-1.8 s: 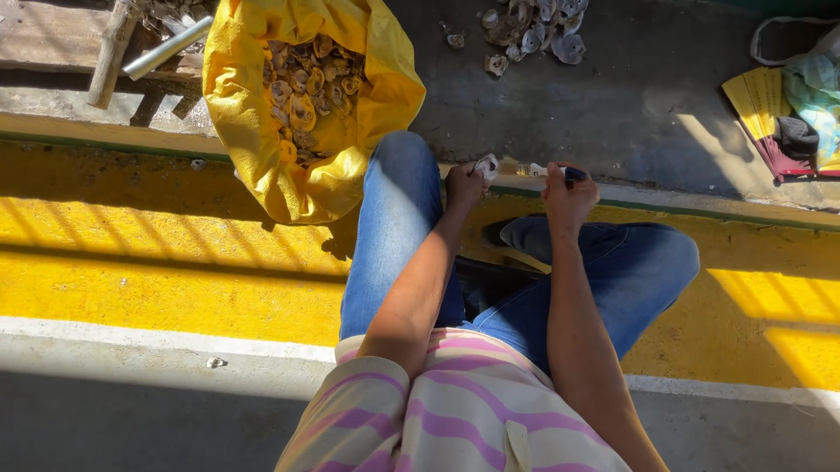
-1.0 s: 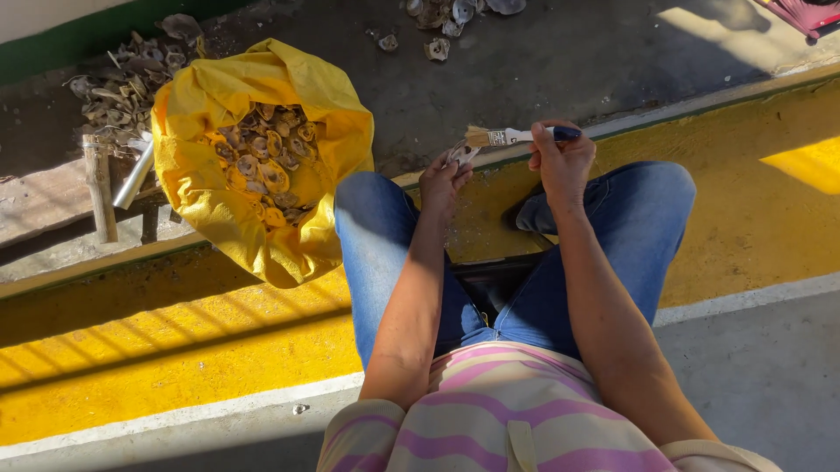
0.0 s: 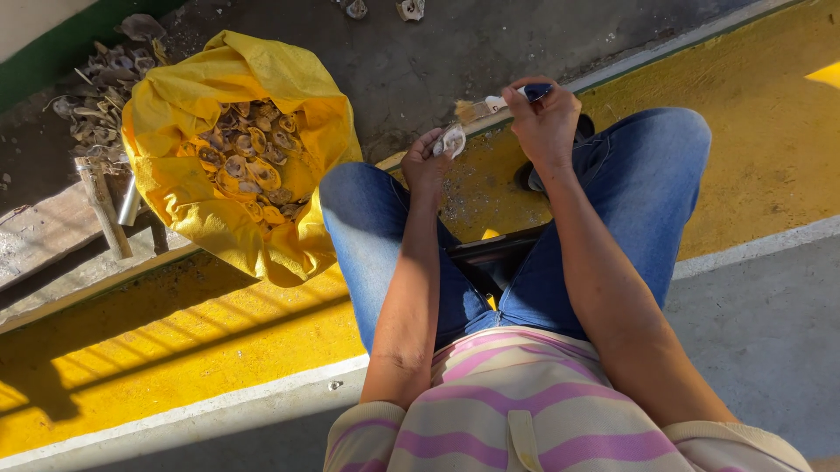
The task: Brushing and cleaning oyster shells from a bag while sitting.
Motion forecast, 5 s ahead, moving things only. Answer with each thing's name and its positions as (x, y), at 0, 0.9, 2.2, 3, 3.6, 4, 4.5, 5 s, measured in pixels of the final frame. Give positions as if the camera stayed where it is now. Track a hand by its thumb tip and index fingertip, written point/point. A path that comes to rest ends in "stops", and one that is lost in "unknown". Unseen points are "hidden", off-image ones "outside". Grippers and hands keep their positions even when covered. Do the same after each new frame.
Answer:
small paintbrush with blue and white handle: (501, 101) (481, 125) (483, 123) (484, 127) (483, 117) (506, 119) (490, 120) (478, 140)
white oyster shell: (451, 142) (441, 143) (457, 152) (448, 137) (449, 146) (440, 128) hidden hidden
left hand: (452, 148)/(439, 132) (446, 153)/(440, 129) (457, 158)/(449, 146) (447, 152)/(438, 138) (450, 153)/(439, 138) (441, 129)/(433, 122) (313, 36)/(320, 42) (266, 213)/(243, 187)
right hand: (504, 89)/(507, 94) (487, 116)/(492, 117) (491, 108)/(491, 110) (493, 112)/(495, 113) (487, 108)/(494, 108) (511, 105)/(515, 106) (502, 105)/(504, 105) (483, 124)/(487, 123)

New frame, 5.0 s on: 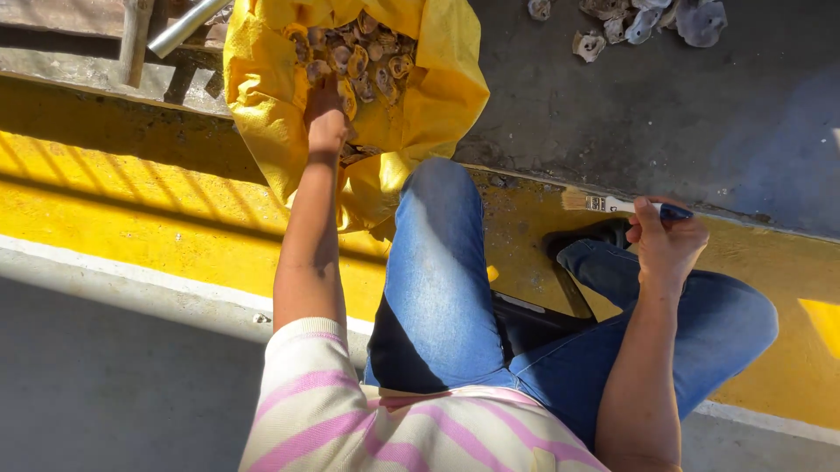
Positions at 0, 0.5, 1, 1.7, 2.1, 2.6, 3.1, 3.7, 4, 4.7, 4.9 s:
small paintbrush with blue and white handle: (622, 206) (627, 201) (663, 203) (644, 203) (656, 217) (645, 212) (647, 206) (634, 222) (664, 218) (657, 208) (635, 213)
large oval oyster shell: (345, 97) (361, 101) (532, 128) (581, 181) (578, 185) (576, 180) (584, 175) (576, 181) (589, 185) (574, 187) (568, 178)
left hand: (338, 113)/(333, 72) (344, 91)/(333, 86) (517, 120)/(514, 114) (560, 170)/(562, 169) (561, 178)/(558, 179) (559, 172)/(556, 175) (559, 173)/(556, 169) (560, 176)/(556, 175) (571, 174)/(580, 148) (571, 162)/(562, 173) (553, 161)/(548, 172)
right hand: (640, 198)/(642, 199) (642, 193)/(643, 194) (688, 208)/(685, 206) (667, 207)/(661, 204) (673, 213)/(667, 214) (643, 216)/(655, 207) (657, 213)/(652, 210) (650, 216)/(647, 215) (686, 215)/(681, 213) (676, 212)/(671, 208) (663, 212)/(657, 209)

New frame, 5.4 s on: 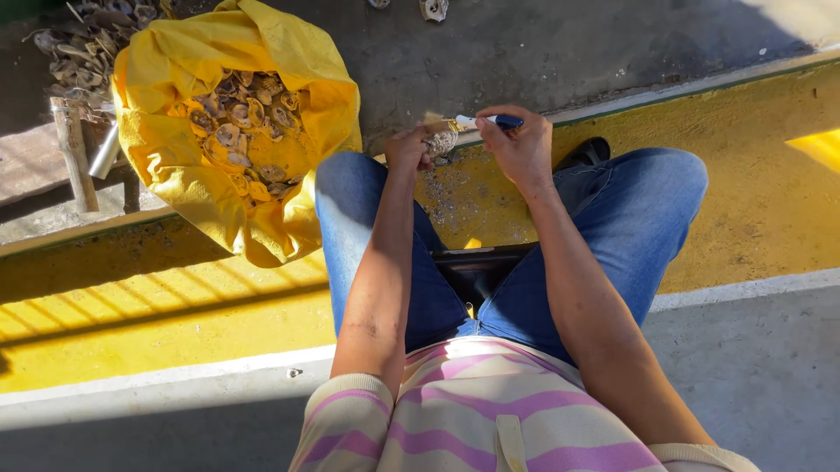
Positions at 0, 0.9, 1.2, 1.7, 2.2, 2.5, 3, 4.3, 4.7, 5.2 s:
small paintbrush with blue and white handle: (469, 122) (470, 134) (483, 135) (500, 118) (502, 125) (494, 117) (499, 122) (487, 126) (477, 133) (476, 146)
large oval oyster shell: (440, 139) (440, 134) (441, 134) (432, 137) (427, 145) (437, 138) (438, 140) (424, 56) hidden hidden
left hand: (421, 124)/(422, 137) (429, 121)/(431, 136) (426, 125)/(428, 142) (412, 137)/(417, 135) (409, 152)/(416, 152) (419, 132)/(429, 140) (423, 134)/(418, 133) (423, 62)/(415, 69) (404, 8)/outside (263, 176)/(243, 158)
right hand: (484, 118)/(485, 114) (480, 129)/(481, 127) (481, 128)/(486, 128) (507, 109)/(511, 110) (499, 119)/(501, 120) (493, 116)/(495, 117) (497, 117)/(497, 119) (497, 117)/(498, 119) (486, 126)/(486, 127) (481, 138)/(484, 134)

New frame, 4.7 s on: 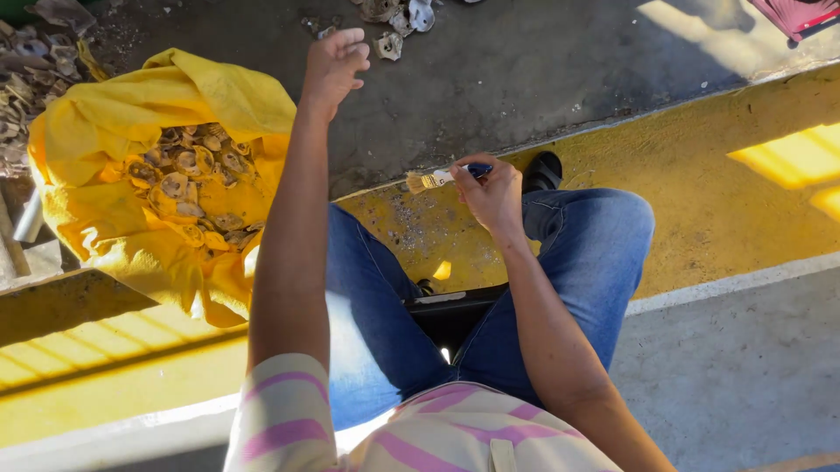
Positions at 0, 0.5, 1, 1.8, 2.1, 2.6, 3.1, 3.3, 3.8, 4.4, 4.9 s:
small paintbrush with blue and white handle: (448, 174) (447, 184) (440, 180) (476, 171) (468, 171) (471, 166) (461, 169) (465, 168) (466, 165) (480, 166) (455, 175)
small oyster shell: hidden hidden (221, 207) (405, 173) (407, 177) (410, 174) (397, 170) (394, 169) (399, 181) (378, 16) hidden
left hand: (366, 49)/(362, 35) (227, 214)/(204, 197) (219, 215)/(215, 207) (415, 185)/(400, 151) (418, 188)/(405, 161) (419, 187)/(407, 162) (393, 161)/(398, 167) (389, 161)/(391, 170) (389, 168)/(399, 180) (391, 13)/(370, 7) (232, 231)/(228, 236)
right hand: (456, 168)/(456, 168) (452, 177)/(454, 173) (443, 174)/(446, 171) (482, 164)/(485, 163) (481, 159)/(478, 160) (485, 154)/(485, 155) (476, 164)/(472, 161) (471, 163)/(472, 162) (474, 158)/(472, 157) (491, 156)/(490, 156) (463, 167)/(465, 163)

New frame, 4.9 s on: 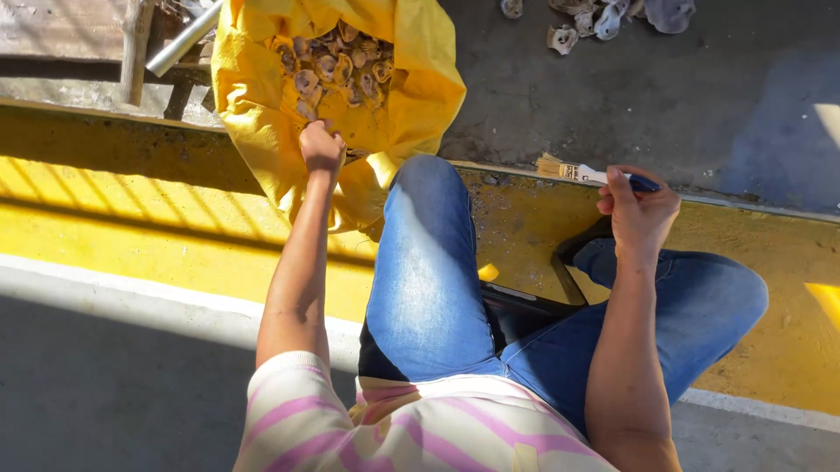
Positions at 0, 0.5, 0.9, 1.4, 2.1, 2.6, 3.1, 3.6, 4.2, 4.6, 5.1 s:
small paintbrush with blue and white handle: (595, 176) (578, 169) (571, 171) (603, 184) (590, 195) (593, 188) (594, 195) (579, 191) (612, 182) (605, 186) (621, 181)
white cupped oyster shell: hidden hidden hidden (425, 94) (528, 155) (536, 155) (534, 147) (531, 155) (530, 160) (526, 145) (530, 146)
left hand: (338, 129)/(331, 133) (351, 35)/(327, 26) (348, 50)/(340, 44) (412, 95)/(410, 95) (519, 161)/(517, 160) (529, 159)/(531, 155) (529, 162)/(522, 162) (524, 165)/(519, 166) (528, 169)/(532, 167) (534, 168)/(539, 149) (534, 156)/(532, 151)
right hand: (609, 171)/(611, 168) (592, 164)/(593, 164) (581, 170)/(584, 168) (621, 184)/(620, 181) (604, 191)/(600, 190) (611, 185)/(608, 185) (608, 187)/(605, 190) (588, 190)/(589, 189) (633, 187)/(629, 183) (621, 189)/(617, 186) (633, 188)/(632, 182)

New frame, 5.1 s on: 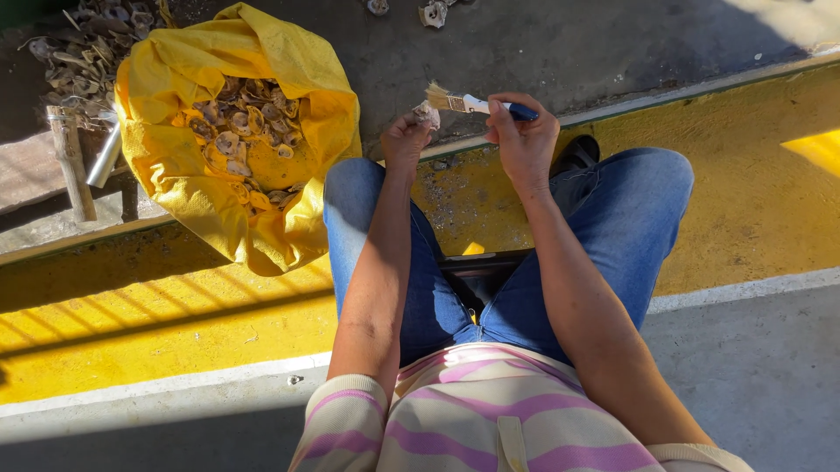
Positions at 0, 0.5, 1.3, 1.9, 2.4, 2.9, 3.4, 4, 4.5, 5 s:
small paintbrush with blue and white handle: (479, 105) (483, 110) (469, 110) (476, 134) (462, 121) (455, 117) (450, 109) (458, 144) (464, 145) (465, 142)
white cupped oyster shell: (425, 115) (418, 114) (414, 119) (410, 44) (377, 15) stops
small round oyster shell: hidden hidden hidden hidden hidden hidden (268, 91) (418, 135) stops
left hand: (428, 121)/(425, 118) (421, 119)/(420, 119) (416, 121)/(420, 124) (419, 48)/(411, 56) (298, 108)/(296, 101) (259, 98)/(257, 108) (261, 94)/(263, 101) (440, 148)/(423, 127) (440, 146)/(422, 128) (438, 147)/(417, 130)
right hand: (490, 106)/(489, 102) (493, 106)/(494, 106) (478, 113)/(480, 113) (484, 121)/(486, 123) (469, 110)/(472, 110) (462, 109)/(466, 107) (460, 103)/(461, 101) (467, 141)/(469, 135) (472, 139)/(473, 137) (475, 133)/(477, 133)

